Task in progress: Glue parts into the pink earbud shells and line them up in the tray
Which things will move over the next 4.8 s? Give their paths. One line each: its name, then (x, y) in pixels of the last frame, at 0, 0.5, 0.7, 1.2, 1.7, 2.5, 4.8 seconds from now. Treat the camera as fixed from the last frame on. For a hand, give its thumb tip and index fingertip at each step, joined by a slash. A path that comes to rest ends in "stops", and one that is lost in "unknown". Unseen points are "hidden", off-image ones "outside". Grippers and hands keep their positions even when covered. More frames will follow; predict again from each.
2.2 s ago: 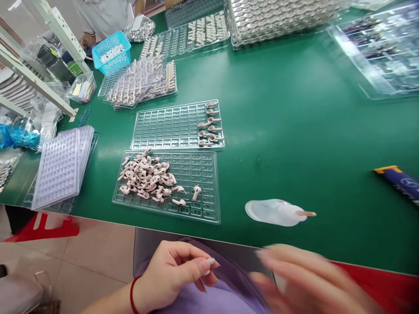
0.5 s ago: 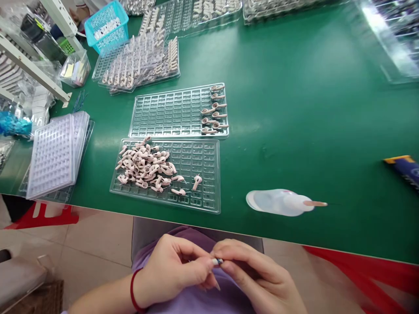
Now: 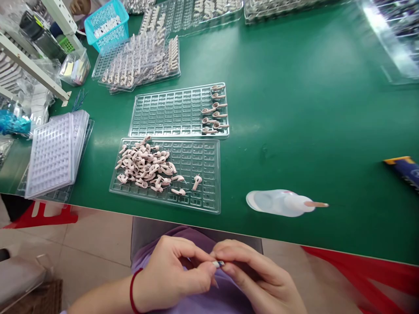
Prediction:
pink earbud shell: (215, 264) (215, 266) (214, 264) (213, 260) (211, 261) (219, 264) (190, 239)
small dark wired component: (221, 263) (221, 266) (221, 264) (223, 260) (222, 261) (222, 263) (363, 19)
left hand: (216, 270)/(226, 282) (216, 272)/(223, 276) (214, 270)/(223, 276) (217, 264)/(216, 266) (213, 263)/(217, 270) (209, 265)/(216, 273) (199, 241)/(193, 235)
right hand: (225, 264)/(219, 262) (225, 264)/(217, 261) (226, 264)/(216, 262) (228, 261)/(220, 259) (225, 263)/(219, 259) (224, 264)/(218, 262) (406, 43)/(404, 32)

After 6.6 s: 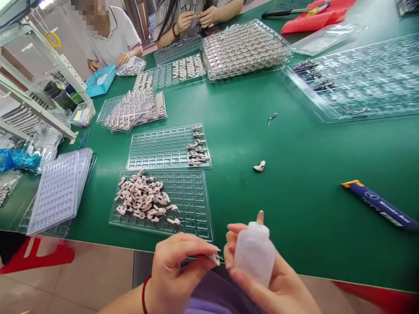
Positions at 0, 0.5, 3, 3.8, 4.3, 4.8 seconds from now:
translucent glue bottle with needle tip: (255, 253) (241, 267) hidden hidden (210, 295) (211, 297)
pink earbud shell: (214, 258) (208, 281) (181, 255) (186, 264) (188, 267) (189, 265)
left hand: (214, 262)/(220, 252) (197, 272)/(204, 270) (184, 262)/(187, 264) (189, 270)/(195, 271) (194, 267)/(200, 280) (197, 263)/(200, 277)
right hand: (234, 257)/(230, 229) (217, 271)/(217, 249) unknown

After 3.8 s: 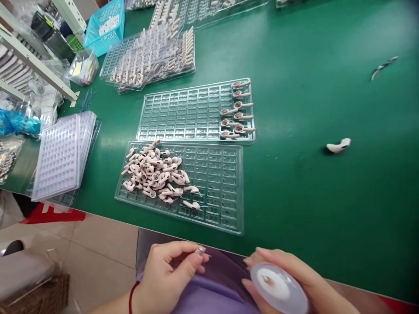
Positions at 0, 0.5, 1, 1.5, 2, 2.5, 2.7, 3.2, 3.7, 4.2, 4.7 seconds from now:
translucent glue bottle with needle tip: hidden (229, 288) (228, 289) (227, 287) (233, 290) (319, 254) (314, 253) (316, 250) (322, 248) (319, 242) (321, 242)
pink earbud shell: (200, 251) (203, 254) (204, 253) (205, 251) (206, 254) (214, 96) (220, 88) (218, 97) (229, 93) stops
pink earbud shell: (191, 189) (191, 189) (191, 189) (191, 189) (191, 189) (191, 189) (191, 189) (191, 189) (191, 189) (205, 163) hidden
left hand: (201, 255)/(207, 255) (208, 254)/(211, 264) (213, 251)/(212, 261) (212, 249)/(215, 261) (214, 261)/(213, 264) (207, 104)/(216, 100) (214, 93)/(221, 90) (212, 98)/(221, 98) (201, 161)/(201, 164) (198, 161)/(199, 160) (218, 85)/(211, 90)

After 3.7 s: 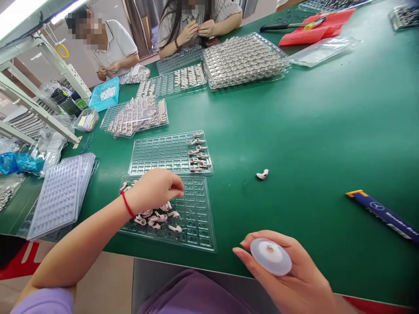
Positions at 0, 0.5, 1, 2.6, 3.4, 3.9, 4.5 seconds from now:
translucent glue bottle with needle tip: (270, 256) (266, 251) (267, 251) (240, 272) (237, 279) (236, 283) (241, 300)
pink earbud shell: (174, 214) (181, 193) hidden (218, 264) (177, 264) (191, 276) (205, 296)
left hand: (182, 192)/(183, 194) (180, 192)/(180, 191) (189, 137)/(185, 139) (215, 251)/(214, 262) (186, 272)/(184, 270) (200, 286)/(201, 281) (215, 307)/(218, 305)
right hand: (240, 248)/(251, 241) (239, 244)/(249, 237) (240, 245)/(251, 238) (221, 268)/(221, 261) unknown

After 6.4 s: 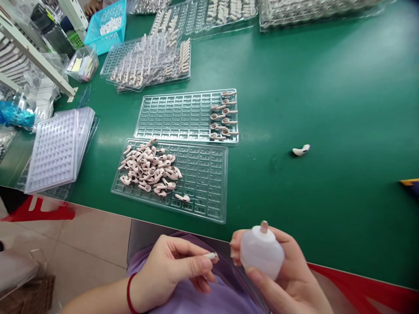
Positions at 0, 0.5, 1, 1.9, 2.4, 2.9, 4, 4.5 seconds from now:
translucent glue bottle with needle tip: (262, 252) (271, 264) (270, 268) (266, 278) (255, 262) (265, 273) (276, 297) (274, 301)
pink earbud shell: (211, 256) (203, 246) (196, 242) (221, 273) (223, 279) (224, 281) stops
left hand: (213, 262)/(215, 263) (209, 250)/(209, 254) (205, 250)/(202, 245) (235, 284)/(230, 278) (237, 291)/(234, 283) stops
right hand: (249, 260)/(253, 234) (253, 266)/(263, 245) unknown

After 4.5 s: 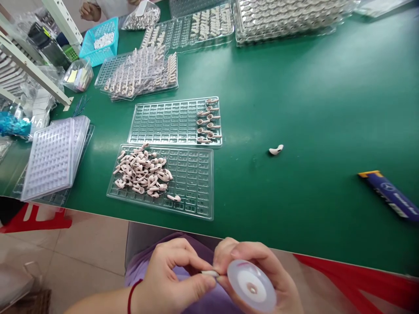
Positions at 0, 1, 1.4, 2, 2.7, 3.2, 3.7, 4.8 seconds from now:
translucent glue bottle with needle tip: (251, 285) (235, 256) (233, 250) (231, 249) (232, 249) (237, 252) (234, 258) (247, 249)
pink earbud shell: (210, 274) (202, 259) (203, 258) (203, 259) (203, 258) (176, 229) (178, 228) (184, 234)
left hand: (220, 280)/(220, 277) (214, 267)/(213, 267) (206, 257)/(213, 275) (206, 258)/(214, 275) (207, 256)/(215, 273) (182, 227)/(183, 238) (182, 227)/(185, 238) (188, 236)/(190, 245)
right hand: (225, 277)/(234, 262) (211, 256)/(221, 244) (210, 252)/(219, 239) (209, 252)/(217, 238) (209, 251)/(218, 237) (227, 259)/(230, 235) (227, 265)/(222, 237) (222, 256)/(225, 229)

